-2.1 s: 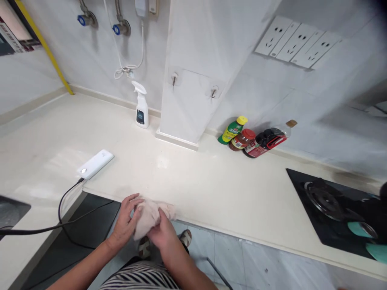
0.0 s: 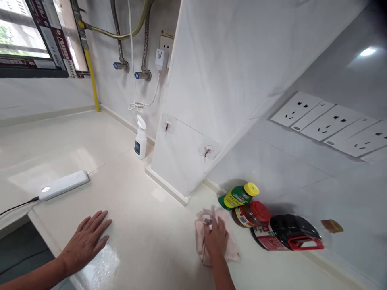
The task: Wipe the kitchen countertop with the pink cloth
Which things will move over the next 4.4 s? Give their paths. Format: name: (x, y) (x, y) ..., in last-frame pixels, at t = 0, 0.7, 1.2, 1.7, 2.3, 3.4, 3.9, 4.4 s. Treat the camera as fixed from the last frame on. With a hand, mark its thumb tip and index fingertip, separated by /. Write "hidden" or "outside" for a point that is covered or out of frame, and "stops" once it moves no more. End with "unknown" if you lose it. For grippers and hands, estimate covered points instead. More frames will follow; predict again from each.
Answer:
pink cloth: (215, 234) (191, 224) (177, 240) outside (125, 265) (105, 284) outside outside
right hand: (209, 225)/(214, 218) (181, 219)/(188, 211) (174, 246)/(172, 229) outside (109, 277)/(117, 255) outside/(87, 281) outside outside

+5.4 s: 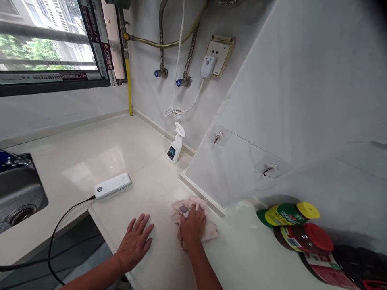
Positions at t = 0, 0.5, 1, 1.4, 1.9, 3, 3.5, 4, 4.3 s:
pink cloth: (193, 222) (160, 206) (243, 280) (186, 236) (140, 247) outside (132, 254) (113, 223) (141, 261)
left hand: (148, 236)/(154, 227) (148, 238)/(151, 220) (148, 241)/(151, 226) (132, 239)/(137, 225) (138, 268)/(146, 240) outside (127, 269)/(143, 266) (108, 234)/(125, 226) (141, 279)/(155, 274)
right hand: (186, 215)/(195, 205) (145, 218)/(147, 201) (234, 274)/(247, 272) (172, 237)/(181, 225) outside/(196, 277) outside unknown

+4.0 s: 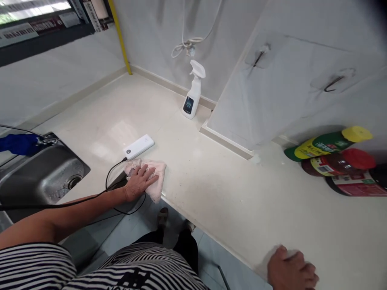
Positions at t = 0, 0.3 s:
pink cloth: (147, 177) (179, 199)
left hand: (146, 185)/(157, 178) (183, 209)/(193, 205)

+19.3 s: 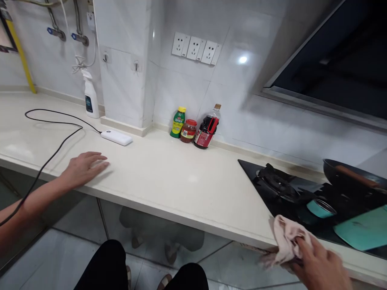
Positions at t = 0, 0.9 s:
pink cloth: (290, 242) (115, 191)
left hand: (107, 162)/(106, 161) (116, 161)/(121, 164)
right hand: (294, 255)/(296, 242) (113, 200)/(113, 189)

